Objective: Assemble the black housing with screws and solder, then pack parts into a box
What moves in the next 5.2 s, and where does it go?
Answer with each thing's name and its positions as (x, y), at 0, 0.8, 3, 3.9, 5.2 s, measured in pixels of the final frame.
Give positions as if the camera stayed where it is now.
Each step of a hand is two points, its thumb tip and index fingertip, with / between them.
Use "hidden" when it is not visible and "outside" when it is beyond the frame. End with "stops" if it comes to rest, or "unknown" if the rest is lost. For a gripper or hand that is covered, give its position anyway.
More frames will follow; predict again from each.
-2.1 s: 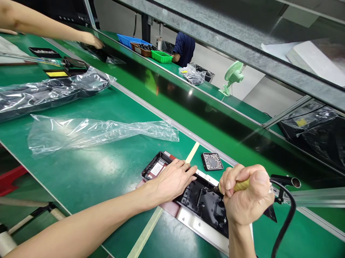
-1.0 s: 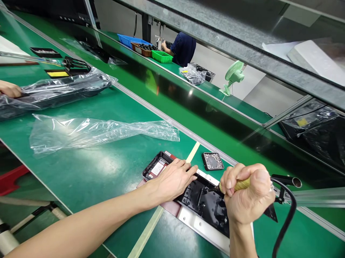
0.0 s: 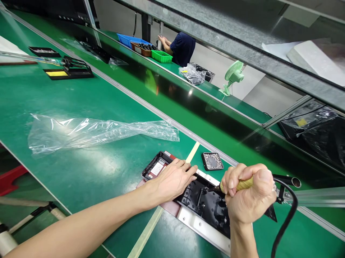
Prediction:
soldering iron with yellow handle: (242, 185) (246, 187) outside (320, 195) (320, 195)
black plastic housing: (195, 195) (195, 195) (195, 195) (195, 195) (208, 215)
left hand: (195, 176)/(197, 171) (195, 176)/(197, 169) (192, 179)/(197, 168) (191, 178)/(195, 167) (143, 155)/(155, 145)
right hand: (262, 167)/(245, 181) (261, 169)/(248, 184) outside (286, 214)/(274, 210) (269, 254)/(270, 239)

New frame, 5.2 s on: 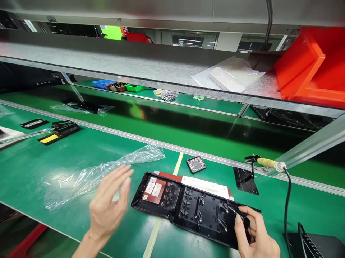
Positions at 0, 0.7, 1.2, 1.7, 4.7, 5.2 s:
black plastic housing: (191, 209) (190, 216) (191, 226) (194, 218) hidden hidden
clear plastic bag: (97, 176) (109, 214) (119, 206) (128, 199) hidden hidden
left hand: (130, 182)/(135, 172) (126, 189)/(129, 175) unknown
right hand: (237, 220)/(240, 210) (239, 224)/(239, 217) (248, 234)/(244, 224) (248, 228)/(244, 223) unknown

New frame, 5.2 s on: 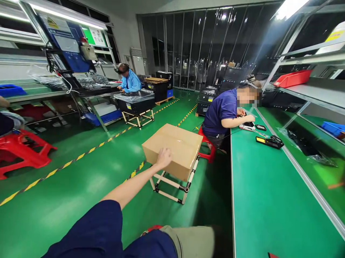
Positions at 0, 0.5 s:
left hand: (175, 154)/(174, 151) (157, 136)/(153, 137)

